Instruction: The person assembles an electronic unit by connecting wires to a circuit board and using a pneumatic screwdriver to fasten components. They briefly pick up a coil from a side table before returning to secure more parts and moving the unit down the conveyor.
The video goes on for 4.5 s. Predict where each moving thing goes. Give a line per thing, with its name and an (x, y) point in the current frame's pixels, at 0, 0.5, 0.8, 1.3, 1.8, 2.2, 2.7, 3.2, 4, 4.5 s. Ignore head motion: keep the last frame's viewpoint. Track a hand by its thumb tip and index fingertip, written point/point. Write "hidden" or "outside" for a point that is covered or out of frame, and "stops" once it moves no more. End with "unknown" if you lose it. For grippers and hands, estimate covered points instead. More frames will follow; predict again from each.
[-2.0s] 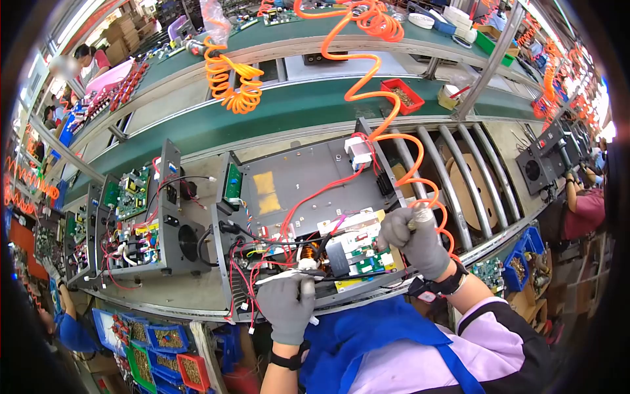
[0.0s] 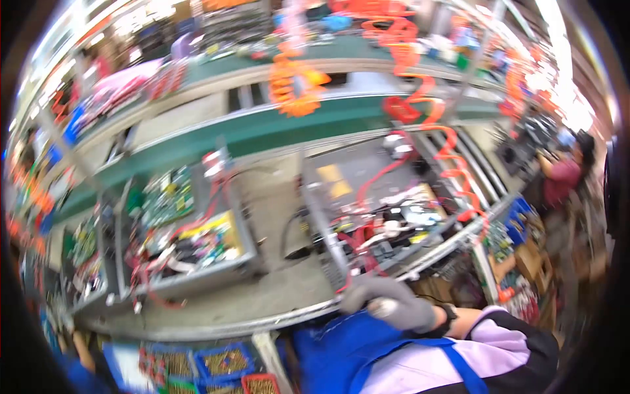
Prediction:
pneumatic screwdriver: hidden hidden hidden hidden hidden (461, 249) (514, 196) (525, 162) (518, 155) (512, 155)

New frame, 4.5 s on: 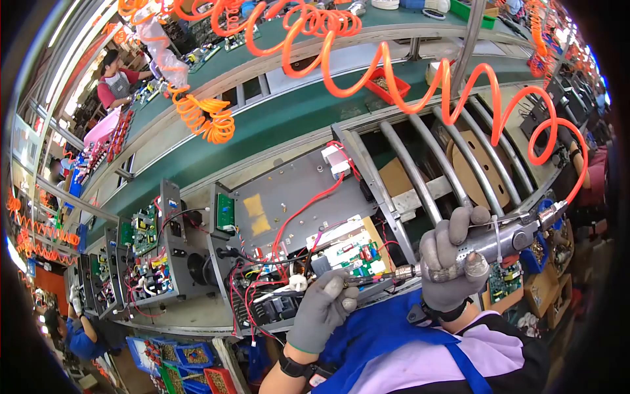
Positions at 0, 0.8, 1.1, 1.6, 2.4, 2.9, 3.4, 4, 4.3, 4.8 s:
pneumatic screwdriver: (478, 248) (477, 212) (475, 195) (457, 193) (464, 203) (444, 207) (433, 209) (428, 210) (395, 221) (376, 225)
black wire with purple terminal: (287, 261) (287, 261) (287, 261) (315, 263) (328, 262) (334, 262) (335, 263) (335, 265) hidden hidden
left hand: (332, 278)/(348, 272) (308, 280)/(307, 263) (240, 229)/(246, 219) (332, 253)/(335, 253) (341, 258)/(338, 252) (344, 258)/(340, 253) (343, 259)/(337, 256) (343, 257)/(341, 254) (342, 261)/(337, 257) (344, 266)/(336, 260)
right hand: (472, 259)/(481, 204) (495, 214)/(488, 163) (490, 187)/(483, 150) (453, 192)/(450, 158) (442, 208)/(451, 176) (411, 218)/(418, 186) (396, 219)/(406, 189) (392, 221)/(403, 192) (359, 235)/(364, 210) (341, 245)/(343, 225)

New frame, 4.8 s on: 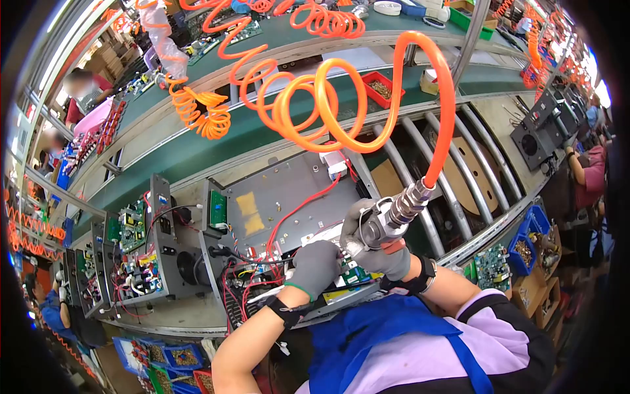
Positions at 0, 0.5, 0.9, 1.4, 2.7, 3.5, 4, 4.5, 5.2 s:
pneumatic screwdriver: (379, 225) (383, 231) (386, 237) (374, 198) (370, 211) (385, 222) (389, 211) (363, 223) (377, 212)
left hand: (341, 266)/(332, 260) (335, 266)/(332, 260) (333, 266)/(333, 260) (337, 263)/(332, 260) (334, 262)/(335, 252) (334, 261)/(339, 247) (344, 253)/(345, 243) (354, 245)/(353, 236) (350, 244)/(351, 235)
right hand: (343, 244)/(346, 224) (344, 250)/(349, 223) (349, 251)/(353, 236) (343, 229)/(344, 190) (339, 239)/(336, 212) (357, 233)/(364, 201) (369, 223)/(371, 191) (346, 222)/(356, 192) (359, 225)/(361, 206)

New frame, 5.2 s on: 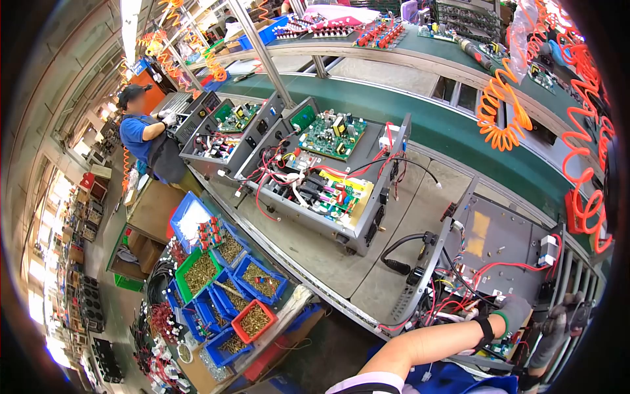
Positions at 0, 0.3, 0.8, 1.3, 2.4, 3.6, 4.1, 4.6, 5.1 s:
pneumatic screwdriver: (568, 318) (569, 318) (573, 324) hidden hidden hidden hidden hidden outside
left hand: (512, 322)/(515, 316) (513, 322)/(516, 316) (510, 329)/(512, 321) (511, 330)/(509, 324) (512, 333)/(508, 326) (514, 332)/(513, 324) (510, 313)/(509, 307) unknown
right hand: (555, 318)/(563, 306) (555, 317)/(560, 307) (555, 323)/(562, 311) (568, 326)/(578, 311) unknown

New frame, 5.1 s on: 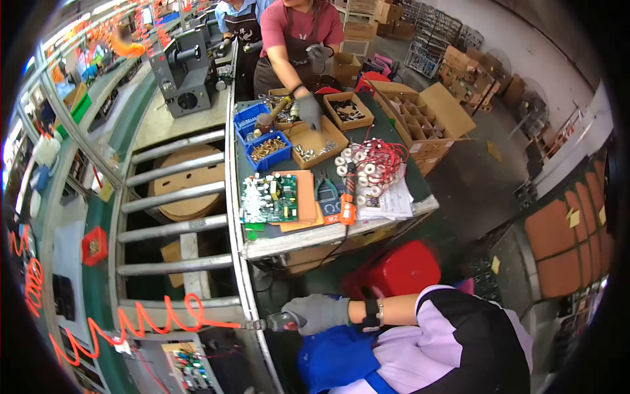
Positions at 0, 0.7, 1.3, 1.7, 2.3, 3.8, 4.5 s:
pneumatic screwdriver: (287, 321) (343, 299) (345, 279) (353, 276) (352, 277) (123, 316) (132, 317)
left hand: outside/(251, 390) (303, 296)/(333, 297) (310, 299)/(328, 288) (317, 295)/(332, 283) (332, 269)/(347, 268) (182, 379)/(172, 371) (184, 380)/(173, 370)
right hand: (298, 327)/(289, 316) (356, 305)/(337, 292) (385, 174)/(365, 159) (368, 160)/(358, 156) (373, 286)/(334, 273) (124, 331)/(113, 316) (134, 337)/(120, 321)

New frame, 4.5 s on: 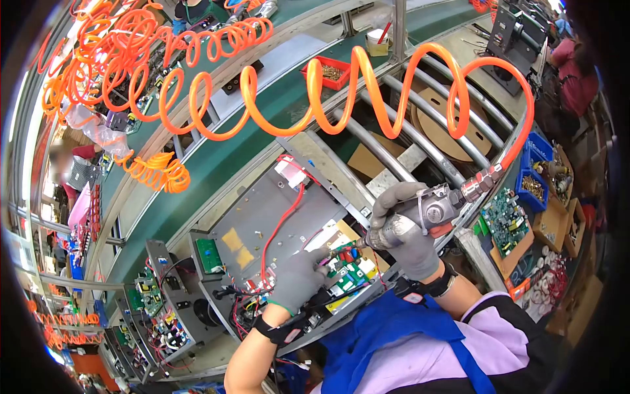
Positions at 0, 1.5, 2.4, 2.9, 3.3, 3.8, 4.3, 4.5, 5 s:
pneumatic screwdriver: (421, 215) (440, 212) (455, 210) (445, 212) (439, 212) (407, 228) (343, 237) (311, 245) (320, 261)
black wire with purple terminal: (317, 268) (312, 270) (331, 273) (313, 275) (309, 278) (316, 275) hidden hidden hidden
left hand: (325, 270)/(325, 250) (329, 273)/(329, 263) (348, 276)/(336, 252) (332, 279)/(327, 266) (325, 273)/(324, 266) (329, 269)/(324, 264) (328, 274)/(323, 270) (327, 273)/(319, 270) (323, 277)/(320, 275)
right hand: (390, 226)/(392, 196) (418, 220)/(415, 191) (437, 214)/(436, 191) (426, 216)/(423, 194) (414, 223)/(410, 190) (361, 245)/(366, 226) (320, 263)/(314, 242) (297, 267)/(288, 242) (299, 273)/(290, 259)

